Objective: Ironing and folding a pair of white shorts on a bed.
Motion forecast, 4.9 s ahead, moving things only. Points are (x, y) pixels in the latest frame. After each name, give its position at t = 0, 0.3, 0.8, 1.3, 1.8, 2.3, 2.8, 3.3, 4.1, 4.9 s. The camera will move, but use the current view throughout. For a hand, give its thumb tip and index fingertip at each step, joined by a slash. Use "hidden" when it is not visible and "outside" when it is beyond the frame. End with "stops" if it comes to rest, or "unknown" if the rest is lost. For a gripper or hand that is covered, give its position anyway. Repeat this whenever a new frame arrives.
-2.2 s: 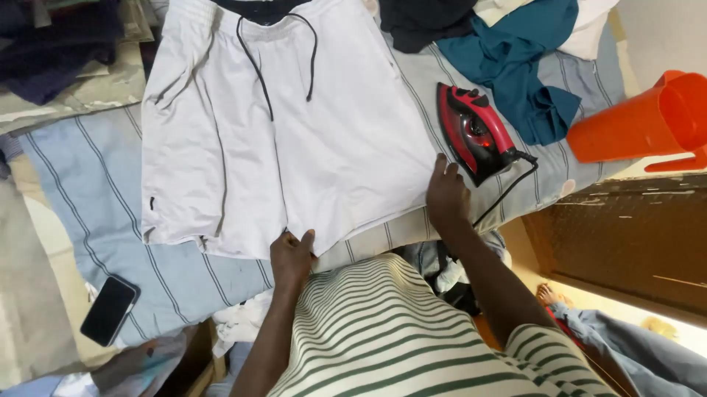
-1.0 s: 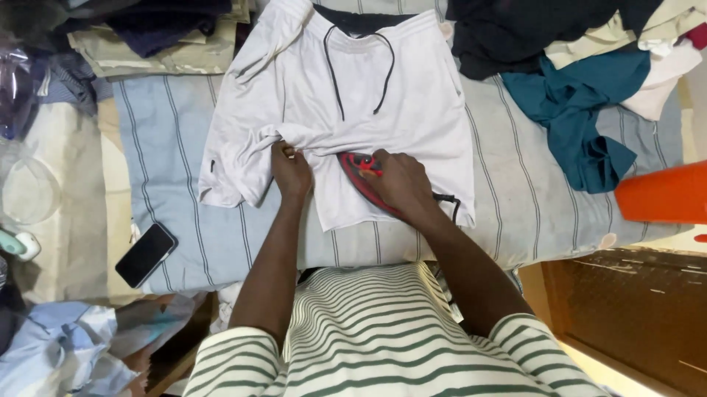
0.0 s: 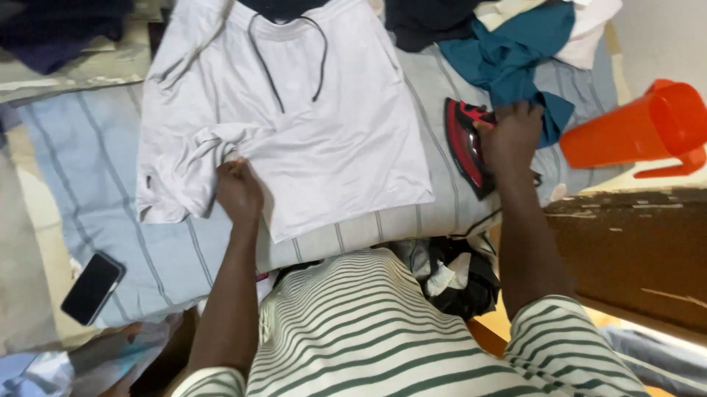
white drawstring shorts: (287, 116) (288, 107) (285, 103) (295, 110) (289, 112) (291, 117) (288, 114) (276, 100) (273, 119) (318, 136)
red and black iron: (473, 146) (482, 137) (478, 121) (386, 187) (484, 146) (487, 148) (485, 156) (441, 182) (284, 186) (425, 158)
left hand: (242, 160)/(239, 166) (272, 197)/(266, 207) (272, 193)/(272, 206) (271, 197)/(266, 209) (263, 197)/(258, 209) (266, 202)/(264, 213) (262, 202)/(257, 214) (237, 161)/(227, 166) (276, 243)/(284, 249) (335, 200)/(294, 181)
right hand: (470, 124)/(494, 113) (432, 184)/(448, 165) (476, 94)/(498, 82) (378, 203)/(379, 178) (485, 122)/(502, 120) (489, 129)/(514, 102) (485, 138)/(516, 109) (452, 165)/(463, 162) (258, 196)/(272, 173) (412, 148)/(433, 136)

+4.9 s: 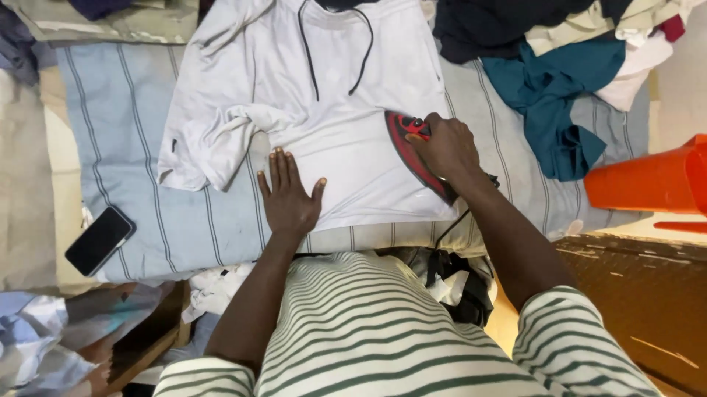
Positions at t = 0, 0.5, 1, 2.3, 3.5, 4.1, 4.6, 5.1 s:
white drawstring shorts: (318, 108) (312, 94) (318, 100) (325, 108) (308, 37) stops
red and black iron: (421, 154) (413, 201) (405, 190) (520, 151) (443, 48) (421, 56) (326, 32) (371, 25)
left hand: (322, 176)/(285, 149) (268, 187)/(267, 196) (271, 185)/(264, 192) (283, 149)/(270, 150) outside outside outside (286, 31)/outside
right hand: (409, 139)/(433, 132) (405, 211)/(404, 185) (401, 206)/(407, 177) (520, 142)/(542, 111) (439, 27)/(457, 24) (411, 37)/(432, 35) (315, 32)/(319, 29) (355, 11)/(372, 1)

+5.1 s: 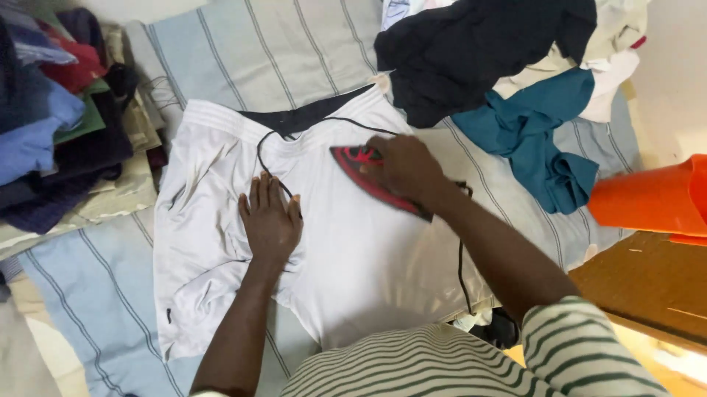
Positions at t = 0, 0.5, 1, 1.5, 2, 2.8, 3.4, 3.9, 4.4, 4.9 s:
white drawstring shorts: (307, 221) (315, 216) (307, 208) (310, 210) (315, 217) (327, 238) (325, 210) (329, 240) (329, 240) (306, 225)
red and black iron: (379, 176) (334, 184) (403, 144) (447, 217) (480, 280) outside (337, 326) (394, 350) (482, 344) (564, 280)
left hand: (297, 199)/(273, 174) (287, 128)/(280, 121) (283, 125)/(280, 118) (283, 131)/(279, 123) (291, 186)/(278, 174) (282, 272)/(276, 272) (324, 325)/(328, 338) (330, 298)/(308, 284) (355, 305)/(313, 284) (228, 294)/(199, 312)
right hand: (361, 170)/(372, 151) (316, 188)/(325, 178) (386, 133)/(407, 117) (425, 193)/(446, 183) (450, 247)/(467, 230) (413, 364)/(398, 330) (305, 291)/(307, 263) (361, 319)/(367, 295) (460, 313)/(470, 287) (462, 257)/(482, 224)

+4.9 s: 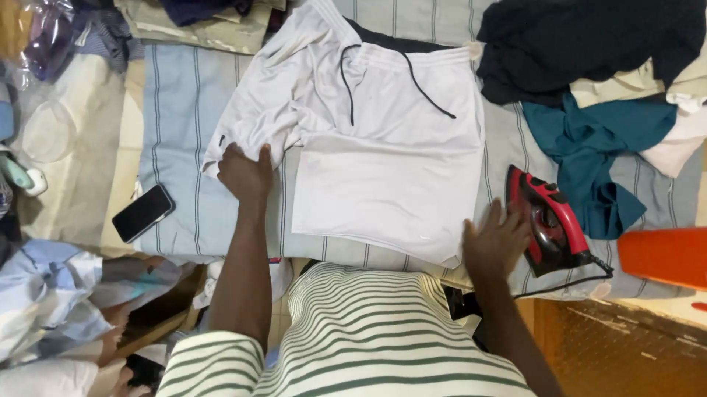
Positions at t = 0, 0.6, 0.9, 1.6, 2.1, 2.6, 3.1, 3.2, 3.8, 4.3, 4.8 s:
white drawstring shorts: (353, 132) (450, 136) (433, 148) (414, 153) (410, 157) (406, 146) (409, 137) (403, 138) (418, 137) (420, 155) (420, 155)
red and black iron: (545, 221) (545, 221) (545, 221) (545, 221) (545, 248) (316, 164) (309, 163) (327, 167) (310, 181) (295, 208) (409, 201)
left hand: (267, 147)/(238, 148) (341, 268)/(340, 248) (304, 206)/(285, 214) (407, 263)/(412, 235) (292, 137)/(272, 128) (289, 181)/(281, 187) (271, 169)/(272, 171) (294, 154)/(291, 144) (278, 202)/(258, 193) (244, 202)/(247, 205) (326, 188)/(299, 155)
right hand: (467, 224)/(500, 200) (659, 129)/(699, 117) (437, 226)/(455, 228) (470, 204)/(485, 202) (550, 239)/(572, 223) (305, 158)/(323, 149) (302, 166)/(322, 158) (320, 172)/(340, 161) (297, 177)/(313, 166) (283, 214)/(298, 204) (402, 187)/(422, 188)

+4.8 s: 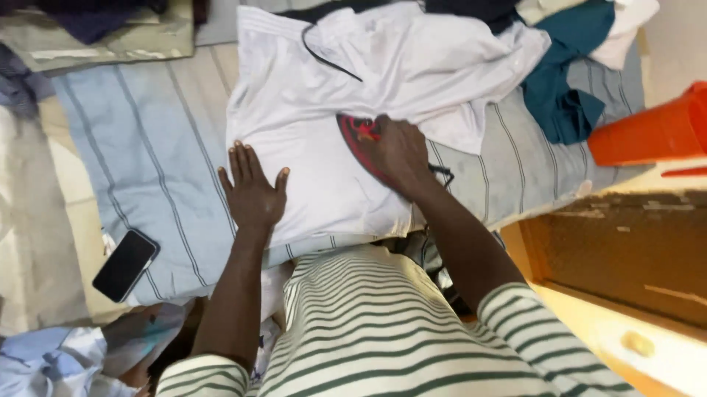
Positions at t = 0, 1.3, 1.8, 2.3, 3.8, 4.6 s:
white drawstring shorts: (370, 105) (340, 85) (310, 66) (310, 66) (350, 106) (371, 115)
red and black iron: (373, 149) (265, 167) (207, 167) (272, 187) (399, 178) (369, 158)
left hand: (286, 169)/(244, 146) (196, 176)/(204, 193) (171, 210)/(177, 211) (206, 171)/(205, 169) (363, 232)/(365, 220) (253, 226)/(244, 236)
right hand: (362, 139)/(381, 132) (245, 169)/(251, 148) (188, 169)/(205, 153) (255, 196)/(268, 177) (395, 162)/(413, 153) (356, 155)/(372, 142)

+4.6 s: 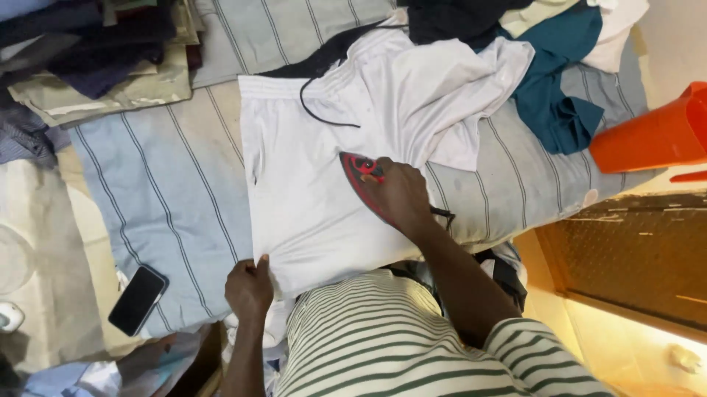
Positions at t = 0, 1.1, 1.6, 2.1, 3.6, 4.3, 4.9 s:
white drawstring shorts: (370, 143) (348, 116) (355, 107) (344, 108) (304, 87) (325, 90) (335, 101)
red and black iron: (372, 185) (322, 147) (277, 144) (262, 168) (275, 130) (323, 107) (273, 91)
left hand: (266, 258)/(257, 269) (237, 78)/(226, 88) (208, 79)/(205, 73) (272, 233)/(273, 255) (215, 97)/(197, 88) (312, 44)/(306, 42) (221, 76)/(211, 89)
right hand: (359, 183)/(374, 170) (310, 140)/(327, 130) (260, 133)/(278, 125) (242, 156)/(262, 147) (261, 122)/(279, 107) (316, 103)/(336, 97) (257, 78)/(278, 80)

